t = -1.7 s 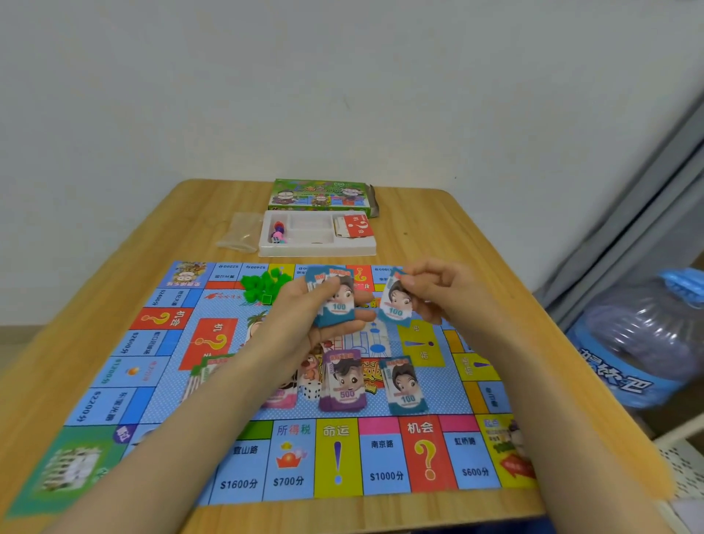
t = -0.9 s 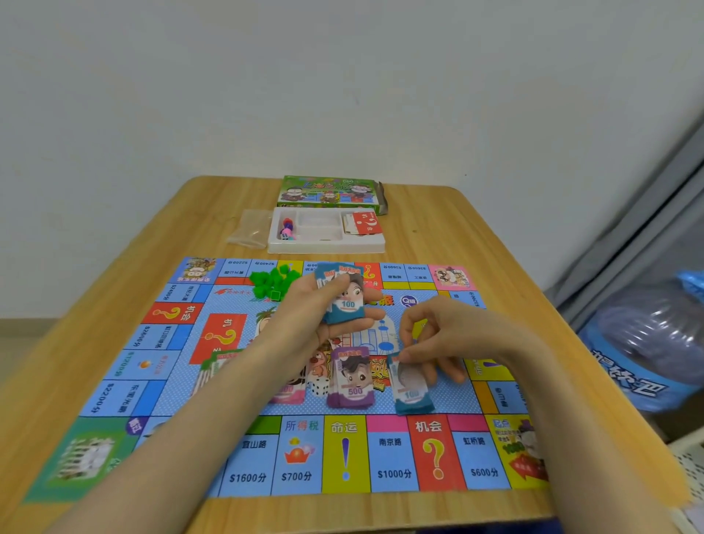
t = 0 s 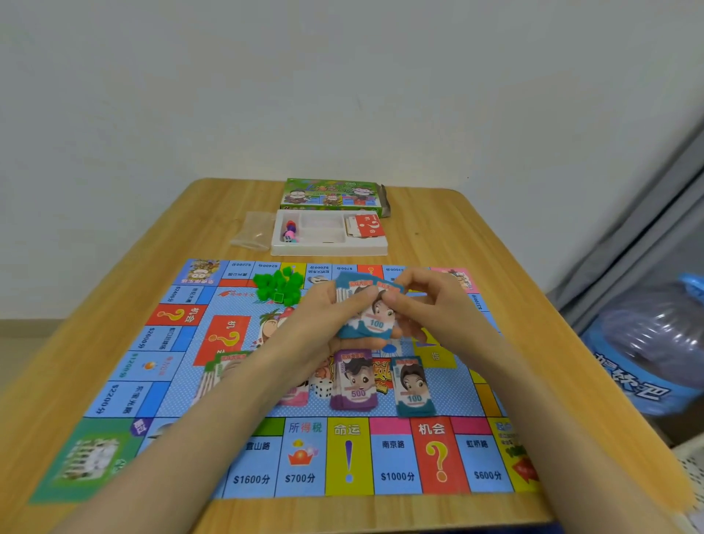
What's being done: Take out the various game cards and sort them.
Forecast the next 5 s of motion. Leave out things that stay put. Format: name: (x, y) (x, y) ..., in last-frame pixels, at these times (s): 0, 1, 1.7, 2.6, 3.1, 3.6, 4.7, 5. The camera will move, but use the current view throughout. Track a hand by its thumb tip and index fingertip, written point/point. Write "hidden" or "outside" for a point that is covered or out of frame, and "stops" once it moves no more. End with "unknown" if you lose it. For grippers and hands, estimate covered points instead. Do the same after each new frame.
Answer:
stack of teal 100 money cards: (361, 306) (352, 297) (353, 298) (367, 299) (355, 295) stops
teal 100 money card: (381, 308) (414, 371) (415, 391) (415, 390) (415, 390) hidden hidden hidden
teal 100 money card: hidden hidden hidden (400, 299) (416, 317) (416, 391) (413, 386) (412, 385)
left hand: (383, 290)/(393, 289) (370, 297)/(368, 285) (370, 298)/(369, 286) (376, 299)/(389, 291) (370, 298)/(372, 289) (368, 297)/(369, 287) (365, 295)/(365, 285) (364, 295)/(363, 284)
right hand: (381, 290)/(393, 302) (405, 350)/(410, 345) (400, 371)/(412, 355) (392, 290)/(394, 275) (405, 295)/(410, 300) (391, 368)/(397, 361) (411, 417)/(386, 356) (412, 420)/(384, 355)

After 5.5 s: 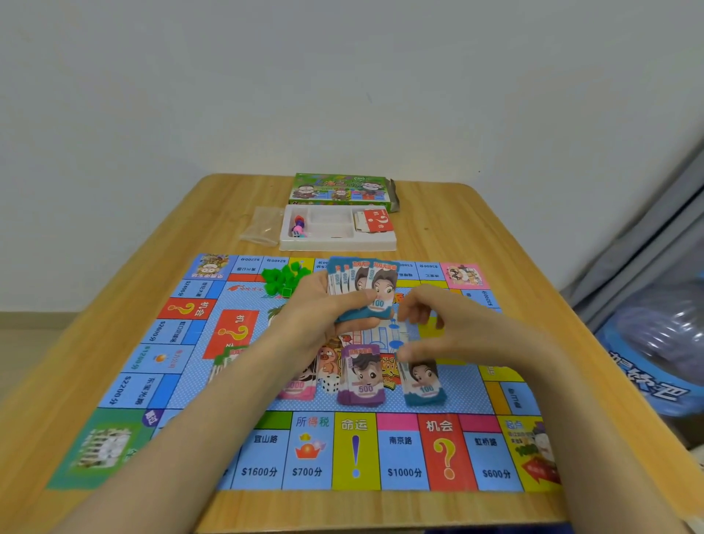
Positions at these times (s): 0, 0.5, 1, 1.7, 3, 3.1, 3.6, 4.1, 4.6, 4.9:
stack of teal 100 money cards: (361, 288) (376, 297) (359, 287) (361, 288) (360, 290) (360, 289) (360, 288) (359, 288) (363, 289) (368, 299)
teal 100 money card: hidden (408, 297) (426, 346) (421, 376) hidden hidden hidden hidden hidden hidden
left hand: (376, 294)/(375, 282) (390, 295)/(399, 290) (370, 288)/(373, 280) (374, 291)/(374, 281) (374, 289)/(377, 282) (374, 289)/(375, 280) (374, 288)/(377, 279) (374, 286)/(375, 280) (380, 292)/(380, 284) (394, 300)/(401, 297)
right hand: (390, 353)/(394, 323) (401, 280)/(401, 270) (404, 315)/(404, 319) (393, 315)/(398, 325) (398, 339)/(398, 338) (399, 345)/(399, 342) (394, 358)/(405, 345) (412, 402)/(382, 344) (388, 306)/(402, 302) (378, 311)/(383, 271)

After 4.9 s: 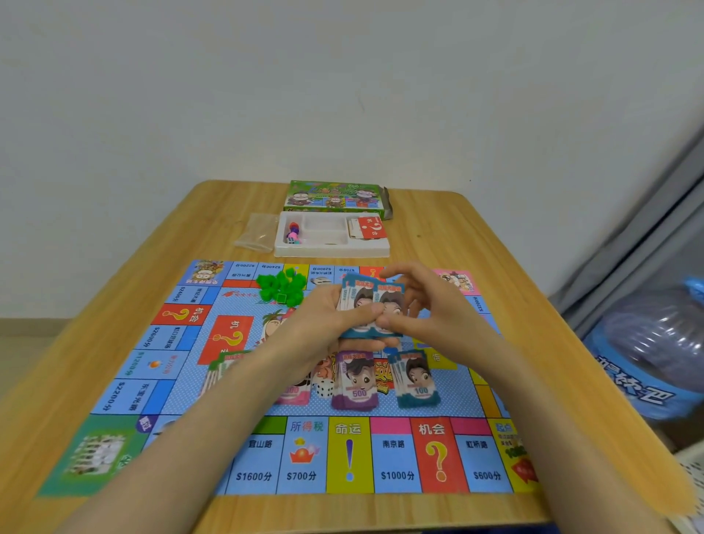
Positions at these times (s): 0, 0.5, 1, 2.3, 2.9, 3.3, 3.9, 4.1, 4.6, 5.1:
stack of teal 100 money cards: (362, 305) (367, 304) (352, 292) (358, 294) (368, 304) (364, 301) (356, 295) stops
teal 100 money card: (388, 307) (394, 305) (424, 280) (415, 377) (415, 377) (415, 377) hidden hidden hidden hidden
teal 100 money card: hidden hidden hidden hidden (394, 304) (403, 294) (412, 357) (411, 368) (413, 375) (413, 377)
left hand: (387, 306)/(394, 303) (375, 311)/(394, 298) (366, 296)/(372, 286) (375, 303)/(378, 288) (387, 304)/(395, 298) (379, 298)/(390, 295) (372, 302)/(371, 291) (373, 299)/(378, 283) (371, 296)/(373, 284) (372, 297)/(370, 284)
right hand: (371, 317)/(376, 277) (386, 306)/(394, 296) (415, 276)/(419, 255) (399, 293)/(389, 295) (382, 305)/(385, 283) (396, 283)/(396, 284) (397, 344)/(395, 343) (397, 358)/(399, 351) (393, 363)/(401, 347) (411, 405)/(375, 340)

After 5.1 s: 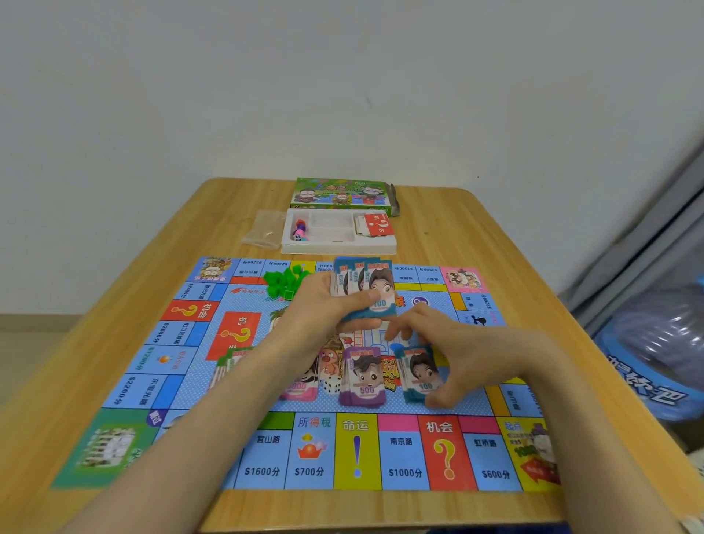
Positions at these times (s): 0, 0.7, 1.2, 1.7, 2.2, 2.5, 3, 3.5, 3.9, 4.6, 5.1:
stack of teal 100 money cards: (364, 288) (372, 306) (366, 295) (364, 293) (364, 294) (365, 295) (372, 305) (357, 288) (359, 287) (360, 289) (367, 294)
teal 100 money card: hidden (401, 306) (422, 290) (418, 364) (423, 374) (423, 374) (423, 374) (423, 374) hidden hidden hidden
teal 100 money card: hidden hidden hidden hidden hidden hidden (400, 308) (419, 337) (428, 369) (421, 369) (421, 371)
left hand: (379, 294)/(377, 281) (396, 298)/(404, 302) (380, 295)/(383, 292) (379, 294)/(383, 289) (381, 294)/(384, 290) (381, 295)/(386, 292) (391, 302)/(396, 300) (369, 285)/(381, 281) (370, 286)/(381, 280) (370, 288)/(382, 282) (384, 296)/(389, 290)
right hand: (418, 402)/(382, 338) (389, 304)/(394, 275) (416, 273)/(413, 272) (397, 351)/(404, 340) (393, 342)/(399, 331) (401, 324)/(403, 330) (393, 304)/(396, 285) (407, 309)/(401, 311) (403, 339)/(414, 342) (403, 333)/(412, 336) (402, 287)/(411, 306)

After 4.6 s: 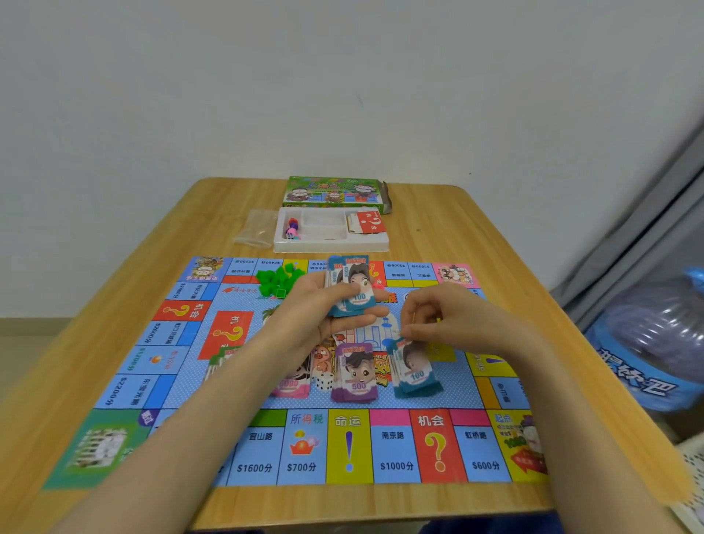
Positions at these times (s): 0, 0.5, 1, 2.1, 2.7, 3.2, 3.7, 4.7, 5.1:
stack of teal 100 money cards: (351, 286) (358, 291) (361, 300) (354, 291) (357, 292) (362, 296) (358, 290) stops
teal 100 money card: hidden hidden (390, 302) (408, 359) (411, 366) (411, 366) (411, 366) hidden hidden
teal 100 money card: hidden hidden hidden hidden hidden (383, 299) (414, 316) (410, 365) (413, 365)
left hand: (361, 284)/(373, 279) (375, 293)/(380, 286) (387, 295)/(395, 298) (368, 291)/(382, 288) (377, 295)/(386, 289) (380, 288)/(393, 294) (368, 295)/(382, 283) stops
right hand: (395, 329)/(403, 332) (392, 284)/(402, 302) (386, 298)/(392, 276) (388, 324)/(398, 326) (394, 284)/(404, 301) (389, 288)/(397, 288) (403, 284)/(397, 289) (410, 393)/(377, 335) (410, 399)/(380, 340)

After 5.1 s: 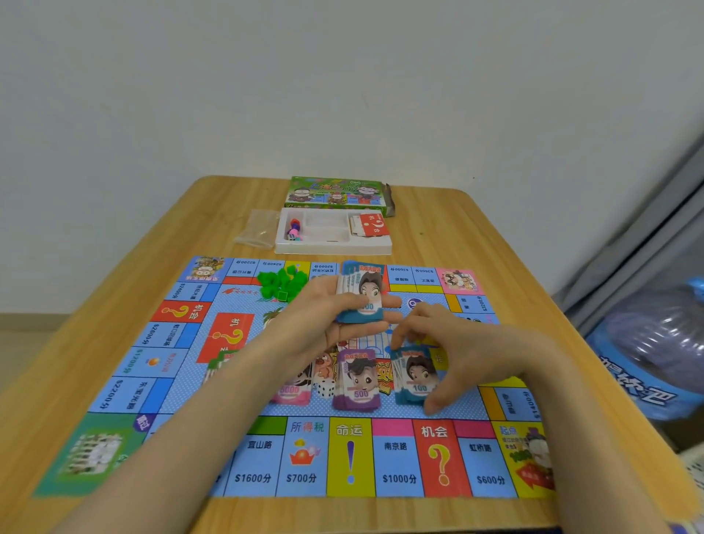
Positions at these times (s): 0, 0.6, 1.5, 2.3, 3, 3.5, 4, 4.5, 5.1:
stack of teal 100 money cards: (361, 292) (370, 305) (356, 293) (365, 302) (370, 303) (354, 293) (357, 296) stops
teal 100 money card: hidden (392, 305) (419, 364) (419, 375) (419, 375) (419, 375) hidden hidden hidden
teal 100 money card: hidden hidden hidden hidden (392, 303) (409, 326) (421, 372) stops
left hand: (372, 294)/(388, 286) (394, 316)/(403, 298) (373, 291)/(383, 288) (391, 307)/(398, 298) (386, 300)/(399, 295) (364, 293)/(377, 282) (367, 293)/(382, 285) (368, 293)/(381, 283) (379, 295)/(386, 285)
right hand: (414, 408)/(383, 346) (391, 301)/(398, 274) (399, 334)/(401, 333) (403, 275)/(400, 280) (397, 284)/(402, 279) (405, 296)/(398, 296) (399, 345)/(403, 346) (395, 338)/(406, 342) (399, 286)/(385, 275)

